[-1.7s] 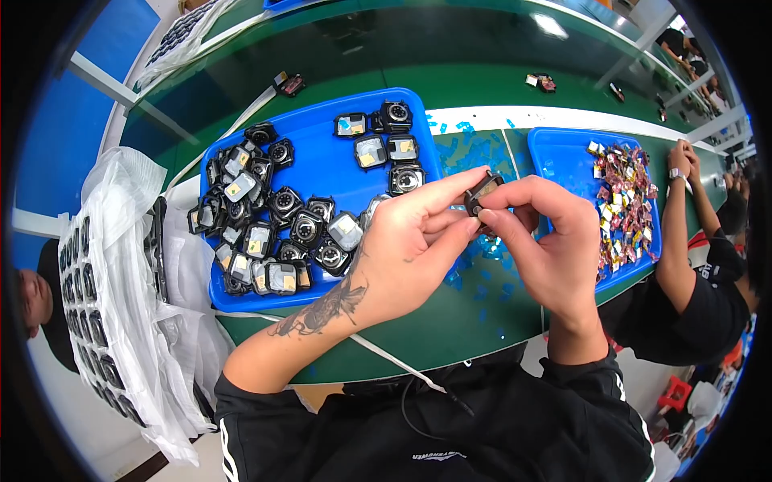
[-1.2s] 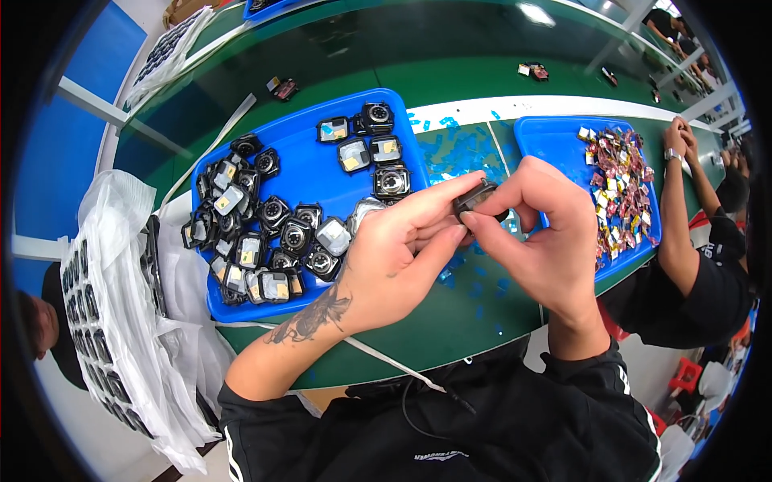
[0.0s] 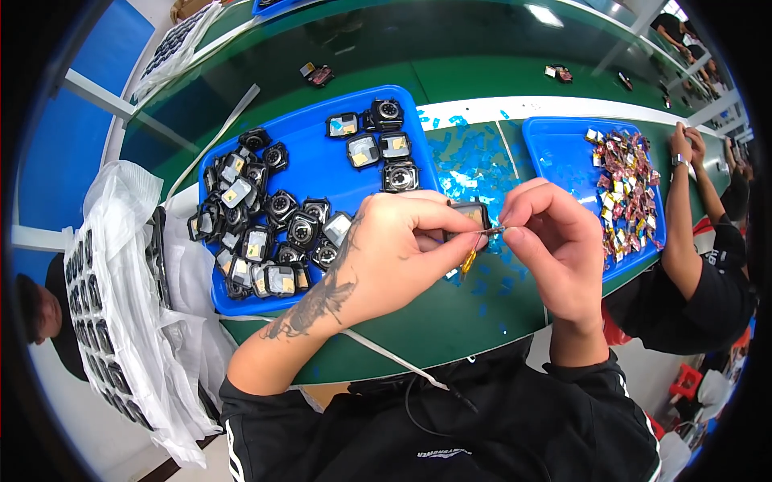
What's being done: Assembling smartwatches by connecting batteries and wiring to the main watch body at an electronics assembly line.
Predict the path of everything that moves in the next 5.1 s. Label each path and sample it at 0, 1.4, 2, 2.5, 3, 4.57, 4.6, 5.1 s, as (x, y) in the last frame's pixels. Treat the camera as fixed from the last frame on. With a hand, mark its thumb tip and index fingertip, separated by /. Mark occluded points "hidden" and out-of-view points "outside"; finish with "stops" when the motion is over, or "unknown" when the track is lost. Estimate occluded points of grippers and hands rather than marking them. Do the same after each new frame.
black smartwatch case with battery and board: (470, 221) (470, 117) (505, 60) stops
black smartwatch case: hidden hidden hidden (366, 171) (414, 168) (473, 201) (476, 204) (446, 198)
red circuit board with wired battery: hidden hidden hidden hidden (595, 248) (514, 239) (512, 241) (496, 229)
left hand: (461, 241)/(472, 224) (392, 195)/(391, 150) (356, 225)/(349, 202) (374, 158)/(380, 147) (410, 163)/(416, 135) (488, 247)/(487, 234) (490, 249)/(487, 235) (483, 236)/(479, 224)
right hand: (501, 234)/(508, 220) (491, 119)/(490, 78) (498, 65)/(508, 54) (596, 239)/(596, 228) (596, 243)/(600, 236) (519, 232)/(521, 231) (522, 233)/(523, 234) (497, 222)/(497, 194)

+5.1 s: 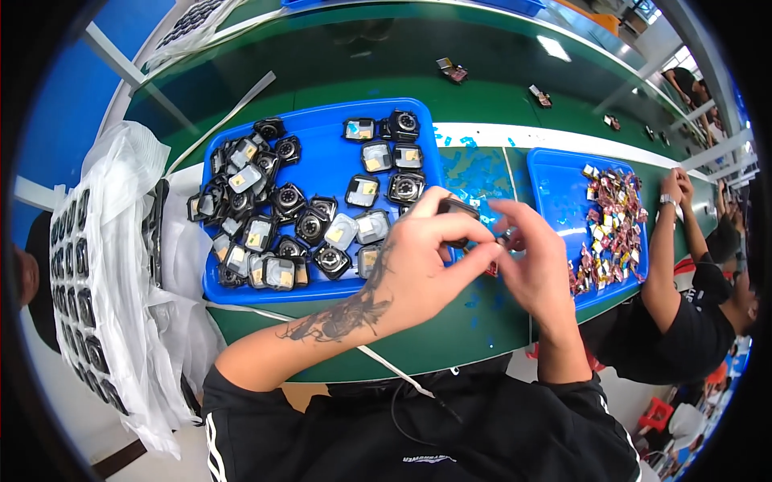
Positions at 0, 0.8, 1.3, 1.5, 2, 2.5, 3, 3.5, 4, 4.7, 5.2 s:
black smartwatch case: (458, 214) (488, 203) (483, 204) (485, 206) (492, 215) (492, 211) (470, 226) (485, 218) (497, 219) (465, 93) (496, 86)
red circuit board with wired battery: (498, 249) (483, 228) (478, 233) (478, 235) (479, 248) (489, 251) (479, 258) (478, 250) (505, 246) (457, 84) (486, 76)
left hand: (488, 255)/(486, 243) (475, 236)/(488, 171) (473, 233)/(482, 179) (473, 235)/(483, 179) (476, 241)/(488, 184) (470, 243)/(506, 217) (467, 251)/(476, 240) (476, 255)/(498, 217) (480, 241)/(496, 188) (314, 242)/(315, 204) (344, 227)/(364, 181)
right hand: (497, 244)/(501, 217) (491, 231)/(489, 215) (490, 224)/(496, 214) (491, 222)/(495, 213) (498, 223)/(519, 218) (511, 238)/(513, 230) (509, 243)/(512, 234) (496, 242)/(516, 219) (492, 237)/(512, 192) (465, 99)/(479, 85) (512, 98)/(511, 98)

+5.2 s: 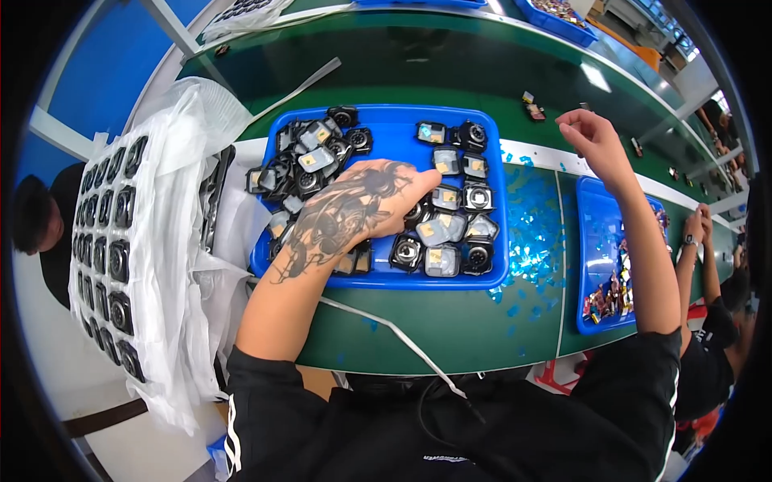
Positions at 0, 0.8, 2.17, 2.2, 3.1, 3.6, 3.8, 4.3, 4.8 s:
black smartwatch case: (416, 213) (513, 297) (511, 255) (509, 252) (511, 238) (510, 215) (529, 229) (526, 251) (522, 249)
red circuit board with wired battery: hidden hidden (587, 248) (587, 248) (593, 242) (579, 252) (534, 268) (546, 277) (544, 273)
left hand: (399, 224)/(424, 185) (544, 291)/(536, 293) (517, 259)/(521, 244) (514, 256)/(519, 240) (516, 247)/(520, 227) (515, 244)/(529, 233) (532, 277)/(537, 250) (526, 282)/(532, 266) (523, 278)/(530, 267)
right hand: (563, 129)/(561, 128) (557, 253)/(553, 246) (621, 242)/(625, 232) (619, 247)/(622, 237) (601, 257)/(604, 250) (598, 252)/(596, 248) (564, 267)/(563, 263) (560, 273)/(555, 274) (557, 271)/(553, 274)

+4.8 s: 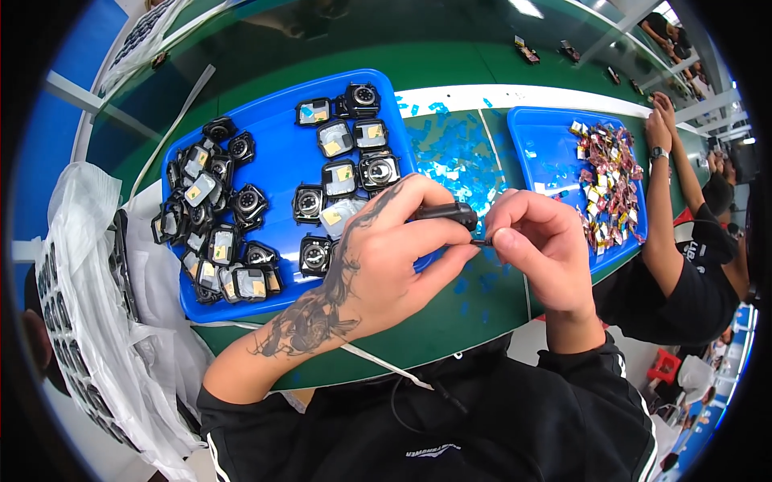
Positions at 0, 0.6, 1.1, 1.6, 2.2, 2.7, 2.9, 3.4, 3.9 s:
black smartwatch case: (446, 217) (456, 237) (446, 194) (451, 185) (458, 178) (456, 183) (457, 183) (468, 201) (449, 175)
red circuit board with wired battery: (479, 242) (483, 249) (479, 226) (465, 207) (455, 206) (454, 215) (456, 215) (455, 237) (473, 212)
left hand: (457, 251)/(460, 237) (454, 254)/(458, 241) (449, 230)/(458, 200) (451, 226)/(442, 147) (443, 213)/(451, 160) (442, 221)/(449, 167) (444, 221)/(452, 166) (445, 228)/(456, 179) (437, 200)/(444, 146)
right hand: (497, 235)/(494, 239) (488, 206)/(489, 201) (488, 225)/(486, 210) (471, 207)/(464, 189) (464, 200)/(471, 190) (460, 204)/(463, 191) (461, 205)/(463, 191) (463, 207)/(507, 206) (482, 232)/(493, 210)

